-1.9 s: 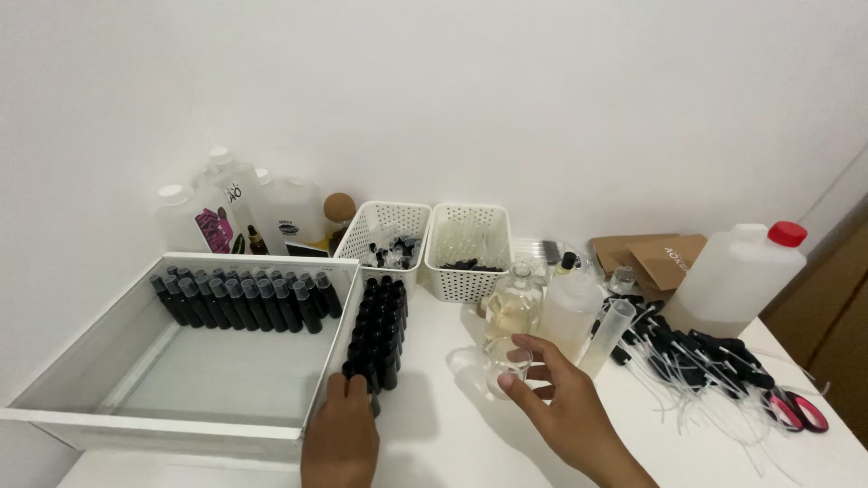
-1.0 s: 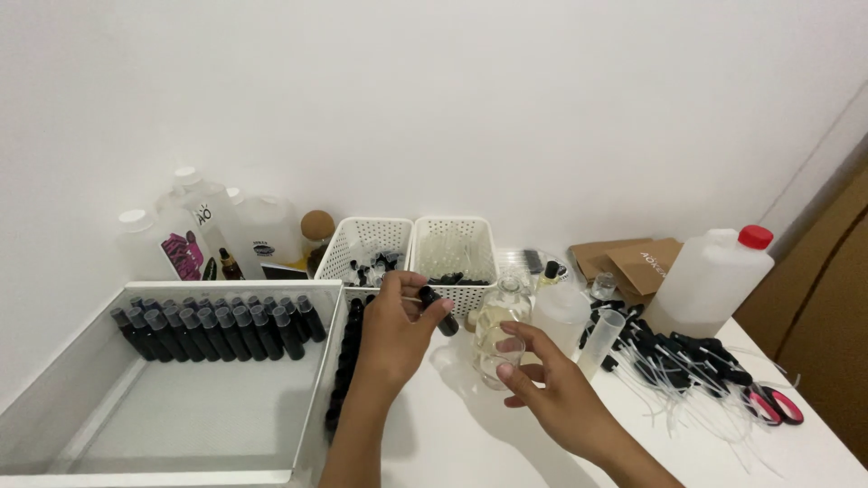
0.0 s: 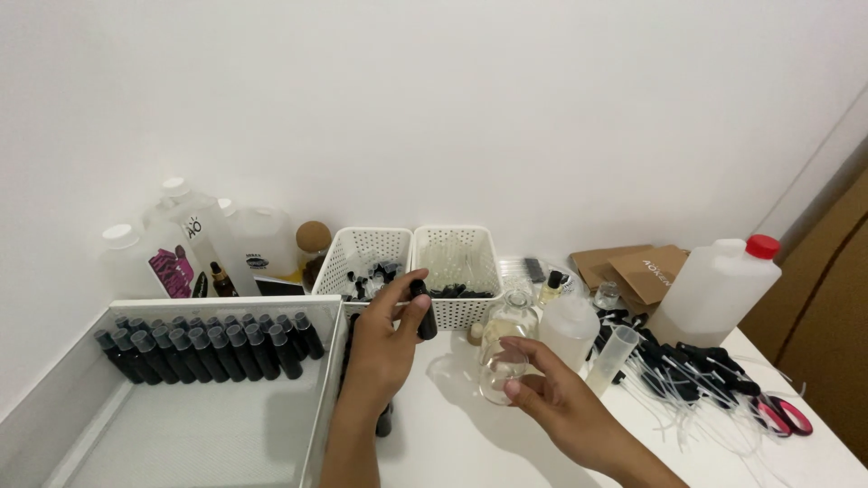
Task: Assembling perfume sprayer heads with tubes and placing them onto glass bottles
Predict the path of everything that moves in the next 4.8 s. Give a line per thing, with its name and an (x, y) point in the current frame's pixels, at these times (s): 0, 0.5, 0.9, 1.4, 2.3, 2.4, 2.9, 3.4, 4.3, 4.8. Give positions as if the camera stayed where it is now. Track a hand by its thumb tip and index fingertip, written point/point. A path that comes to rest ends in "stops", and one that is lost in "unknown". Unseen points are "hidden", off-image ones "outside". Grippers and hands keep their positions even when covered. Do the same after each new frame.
small black perfume bottle: (423, 310) (442, 314) (459, 315) stops
small glass beaker: (503, 377) (518, 330) (501, 274) (482, 275) (480, 273) (480, 273) (472, 273) (470, 273) stops
left hand: (424, 297)/(428, 273) (445, 306)/(442, 287) (462, 307)/(463, 287) stops
right hand: (509, 381)/(499, 344) (524, 336)/(518, 294) (511, 287)/(498, 245) (489, 288)/(478, 247) (489, 282)/(474, 244) (490, 282)/(473, 246) (488, 282)/(467, 247) (485, 281)/(462, 247) (485, 282)/(457, 245) (485, 283)/(454, 249)

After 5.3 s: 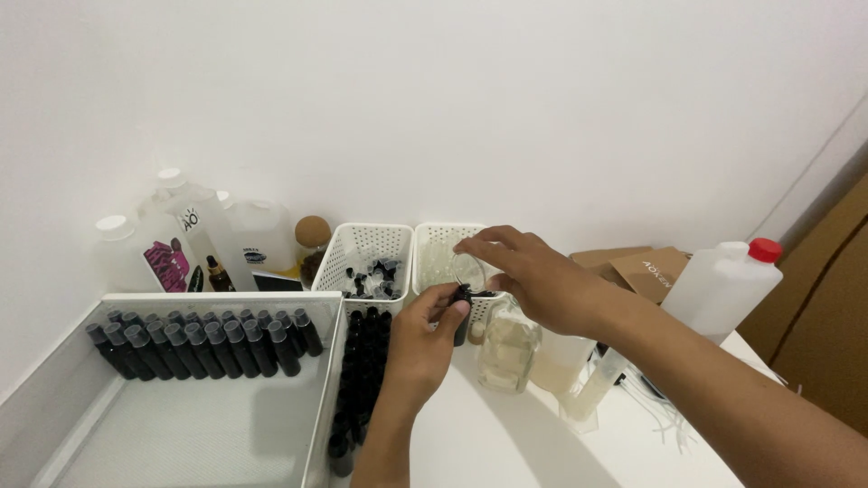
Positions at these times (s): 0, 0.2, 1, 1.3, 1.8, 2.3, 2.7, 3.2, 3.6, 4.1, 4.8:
small black perfume bottle: (461, 314) (461, 315) (459, 317) (461, 315) (461, 317) (466, 311) (443, 303) (442, 305) (436, 309) (441, 309) (452, 309)
small glass beaker: (471, 271) (470, 270) (469, 273) (470, 272) (470, 268) (492, 260) (531, 393) (535, 421) stops
left hand: (462, 301)/(460, 287) (463, 301)/(460, 287) (463, 304)/(464, 288) (464, 303)/(464, 288) (461, 305)/(466, 293) (465, 301)/(467, 286) (440, 289)/(442, 279) (437, 290)/(438, 281) (426, 294)/(438, 285) (444, 298)/(443, 282) (460, 307)/(453, 288)
right hand: (493, 283)/(461, 248) (492, 282)/(459, 249) (513, 276)/(455, 258) (522, 277)/(455, 257) (541, 280)/(450, 263) (540, 258)/(465, 254) (515, 419)/(527, 376) (522, 454)/(549, 393) (674, 387)/(679, 383) (651, 360)/(661, 351) (696, 235)/(717, 214)

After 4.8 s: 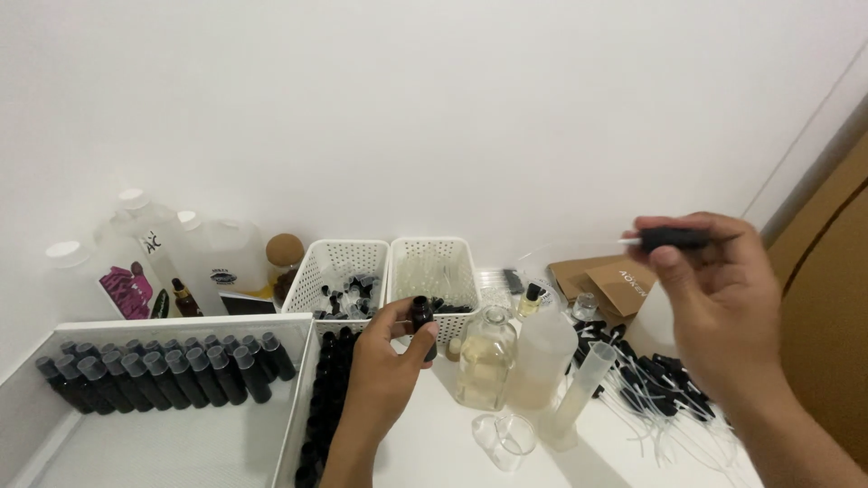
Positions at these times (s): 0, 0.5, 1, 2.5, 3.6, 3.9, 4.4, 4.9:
small black perfume bottle: (425, 328) (428, 328) (436, 328) (424, 333) (426, 336) (439, 337) (430, 345) (443, 345)
black sprayer head with tube: (667, 239) (532, 279) (472, 286) (449, 293) (443, 295) (440, 286) (431, 291) (439, 283)
left hand: (433, 326)/(427, 305) (437, 326)/(432, 304) (448, 325)/(444, 299) (443, 315)/(444, 304) (444, 316)/(446, 300) (424, 306)/(443, 303) (416, 304)/(438, 302) (431, 322)/(457, 287)
right hand: (661, 249)/(680, 229) (534, 292)/(538, 272) (470, 299)/(462, 281) (421, 274)/(463, 331) (440, 288)/(457, 306) (425, 289)/(435, 295) (428, 292)/(413, 286) (430, 290)/(419, 299)

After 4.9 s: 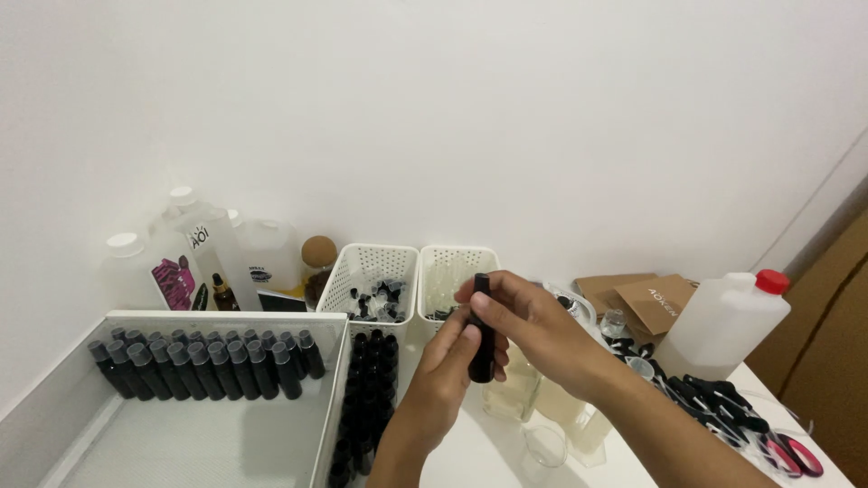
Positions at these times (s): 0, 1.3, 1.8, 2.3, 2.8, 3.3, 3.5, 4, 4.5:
small black perfume bottle: (481, 350) (477, 322) (486, 325) (528, 305) (535, 287) (538, 276) (536, 277) (528, 287) (522, 327)
black sprayer head with tube: (481, 289) (490, 288) (455, 280) (492, 265) (479, 255) (489, 252) (488, 255) (476, 256) (448, 288)
small clear cap: hidden hidden hidden hidden hidden hidden hidden (435, 243) (467, 266)
left hand: (473, 326)/(496, 294) (485, 334)/(487, 300) (471, 315)/(478, 288) (394, 302)/(388, 285) (382, 291)/(384, 274) (356, 299)/(365, 294) (357, 295)/(360, 292) (421, 259)/(424, 233) (439, 262)/(431, 258)
right hand: (475, 295)/(460, 304) (482, 302)/(460, 301) (492, 308)/(467, 285) (512, 316)/(501, 311) (506, 320)/(485, 294) (520, 322)/(500, 294) (519, 323)/(498, 297) (504, 319)/(482, 294) (497, 343)/(470, 328)

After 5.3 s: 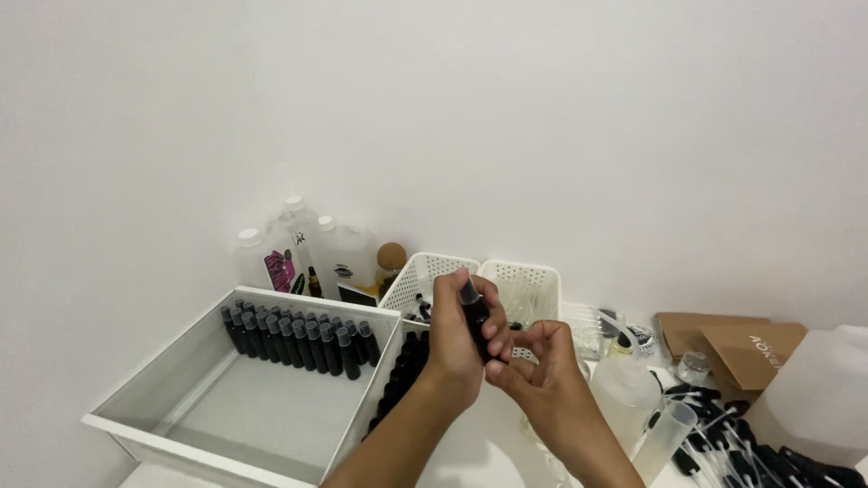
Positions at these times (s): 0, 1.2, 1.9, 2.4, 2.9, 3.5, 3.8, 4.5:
small black perfume bottle: (480, 332) (366, 371) (364, 359) stops
small clear cap: (467, 289) (360, 345) hidden hidden (349, 339) stops
plastic graduated cylinder: (659, 443) (659, 443) (659, 443) (659, 443) (659, 443) (646, 452) outside (503, 397)
left hand: (463, 273)/(490, 301) (370, 357)/(359, 359) (350, 346)/(354, 336) (379, 333)/(375, 328) (530, 468)/(513, 448) outside/(524, 449) (501, 476)/(531, 457) (506, 435)/(495, 423)
right hand: (493, 366)/(524, 344) (541, 343)/(542, 327) (532, 344)/(531, 329) (544, 345)/(543, 328) (620, 367)/(616, 335) (656, 430)/(674, 400) (594, 469)/(597, 435) (581, 409)/(595, 391)

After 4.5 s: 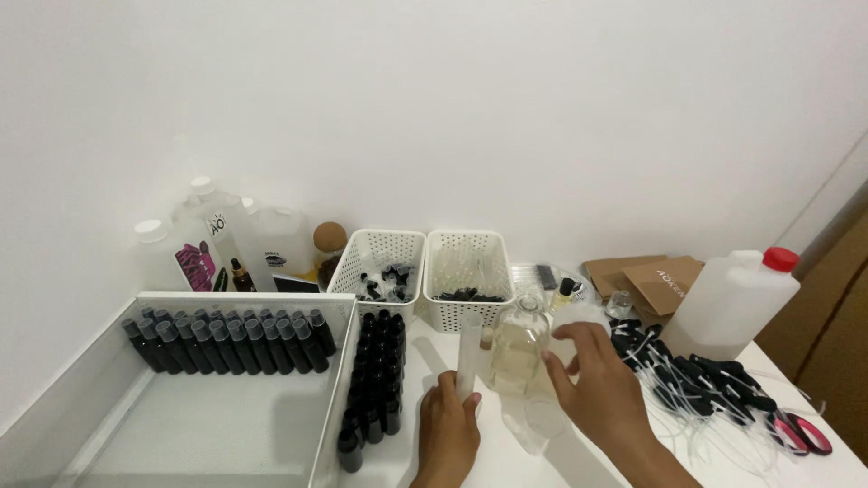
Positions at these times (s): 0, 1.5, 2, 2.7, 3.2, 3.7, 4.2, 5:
plastic graduated cylinder: (467, 362) (466, 361) (470, 349) stops
clear glass bottle of yellowish liquid: (518, 347) (520, 349) (519, 354) (538, 350) (551, 350) (553, 351) stops
left hand: (474, 397)/(462, 388) (468, 413)/(460, 380) (471, 400)/(461, 369) stops
right hand: (547, 358)/(556, 340) (507, 365)/(530, 305) (500, 372)/(534, 308) (522, 361)/(517, 287) (528, 363)/(506, 295) (529, 360)/(501, 288) (531, 356)/(499, 288) (534, 355)/(497, 288)

